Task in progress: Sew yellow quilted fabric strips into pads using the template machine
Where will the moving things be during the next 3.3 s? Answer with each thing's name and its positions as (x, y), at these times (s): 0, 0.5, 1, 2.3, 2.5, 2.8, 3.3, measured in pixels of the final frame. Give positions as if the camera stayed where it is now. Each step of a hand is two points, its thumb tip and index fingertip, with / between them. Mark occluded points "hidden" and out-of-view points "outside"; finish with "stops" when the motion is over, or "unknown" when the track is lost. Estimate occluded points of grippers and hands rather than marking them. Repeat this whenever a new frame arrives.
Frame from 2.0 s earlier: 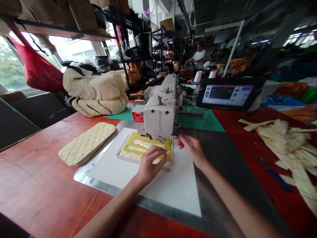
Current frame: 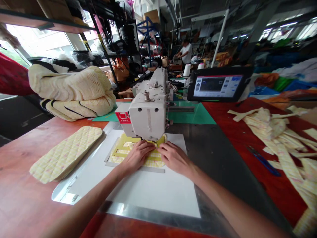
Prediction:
yellow quilted pad: (139, 153) (138, 152) (141, 151) (142, 154) (143, 153) (166, 156) (180, 158)
yellow fabric strip: (138, 144) (138, 145) (144, 143) (143, 145) (143, 146) (163, 149) (175, 148)
left hand: (148, 152)/(157, 148) (148, 151)/(155, 148) (151, 148)/(155, 147) (151, 153)/(155, 150) (152, 158)/(157, 154) (171, 164)/(174, 160) (180, 159)/(188, 153)
right hand: (161, 154)/(157, 151) (162, 153)/(157, 151) (166, 151)/(159, 148) (169, 156)/(162, 152) (178, 164)/(171, 154) (205, 165)/(198, 159) (209, 160)/(210, 157)

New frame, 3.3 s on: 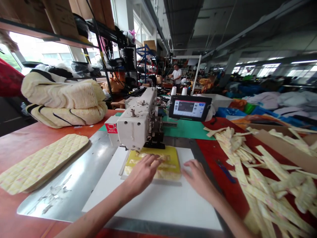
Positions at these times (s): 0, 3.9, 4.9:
yellow quilted pad: (45, 161) (149, 194) (150, 166)
left hand: (156, 166)/(163, 162) (113, 217)/(126, 205) (124, 179)/(126, 181)
right hand: (183, 170)/(184, 167) (175, 202)/(177, 209) (174, 173)/(179, 175)

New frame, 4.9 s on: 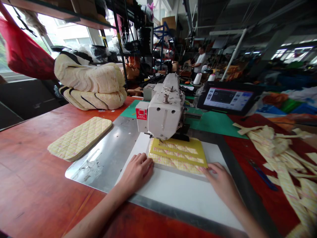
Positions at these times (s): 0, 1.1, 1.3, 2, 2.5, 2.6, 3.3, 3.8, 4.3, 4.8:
yellow fabric strip: hidden hidden hidden (233, 150) (174, 206) (172, 207) (176, 212) (182, 215) (206, 204) (187, 152)
left hand: (151, 165)/(152, 167) (154, 169)/(154, 162) (151, 166)/(153, 157) (178, 180)/(177, 169) (171, 166)/(179, 167) (174, 168)/(179, 167) (174, 174)/(172, 174) (175, 174)/(173, 174) (172, 178)/(168, 177) (151, 169)/(154, 170)
right hand: (202, 168)/(205, 170) (259, 161)/(266, 160) (266, 160)/(276, 159) (247, 164)/(233, 168) (178, 193)/(176, 184) (175, 180)/(175, 174) (176, 174)/(176, 176) (176, 173)/(175, 173) (179, 167)/(179, 166) (164, 149)/(164, 151)

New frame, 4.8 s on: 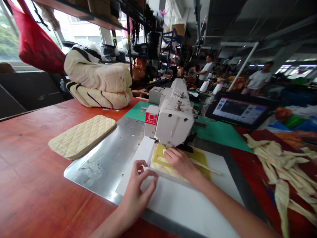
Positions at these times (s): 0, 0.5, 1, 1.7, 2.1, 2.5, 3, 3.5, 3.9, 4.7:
yellow fabric strip: (192, 162) (189, 161) (192, 162) (194, 159) (189, 160) (192, 162) (187, 159) (153, 151) (150, 148) (150, 148)
left hand: (155, 178)/(158, 179) (160, 164)/(164, 158) (162, 161)/(164, 156) (164, 158)/(163, 158) (158, 160)/(158, 161) (163, 164)/(166, 162) (157, 179)/(162, 161) (168, 164)/(169, 163) (159, 160)/(157, 161) (159, 159)/(157, 159)
right hand: (168, 156)/(167, 158) (169, 162)/(163, 153) (173, 161)/(167, 156) (180, 164)/(171, 153) (177, 164)/(169, 156) (184, 161)/(178, 156) (206, 166)/(198, 163) (170, 162)/(169, 160) (161, 160)/(160, 158) (160, 160)/(161, 159)

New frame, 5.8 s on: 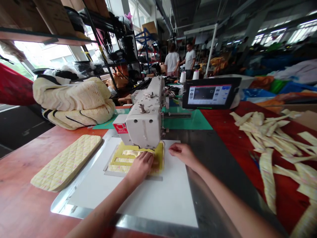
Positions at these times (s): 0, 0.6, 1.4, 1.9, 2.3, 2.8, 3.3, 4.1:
yellow fabric strip: (136, 153) (136, 153) (137, 153) (136, 153) (138, 153) (138, 152) (142, 150) (141, 153)
left hand: (152, 160)/(153, 160) (152, 160)/(155, 157) (149, 159)/(156, 158) (146, 158)/(154, 156) (142, 163)/(149, 156) (143, 161)/(150, 156) (145, 156)/(151, 153) (144, 161)/(151, 158)
right hand: (167, 151)/(169, 151) (167, 151)/(168, 152) (162, 158)/(159, 156) (158, 161)/(154, 159) (159, 160)/(154, 158) (160, 161)/(154, 159) (163, 158)/(157, 154) (162, 160)/(159, 162)

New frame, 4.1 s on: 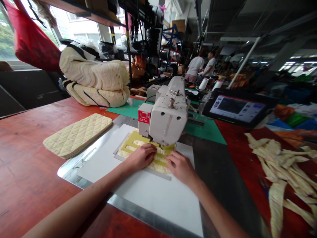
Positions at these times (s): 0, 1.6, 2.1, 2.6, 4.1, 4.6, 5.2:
yellow quilted pad: (146, 154) (206, 175) (190, 171) outside hidden hidden hidden
yellow fabric strip: (150, 146) (181, 154) (176, 152) outside hidden hidden hidden
yellow quilted pad: (78, 134) (78, 134) (78, 134) (78, 134) (80, 131) (120, 183) (178, 197)
right hand: (170, 159)/(166, 160) (232, 179)/(231, 185) (211, 177)/(216, 180) (304, 199)/(293, 198) unknown

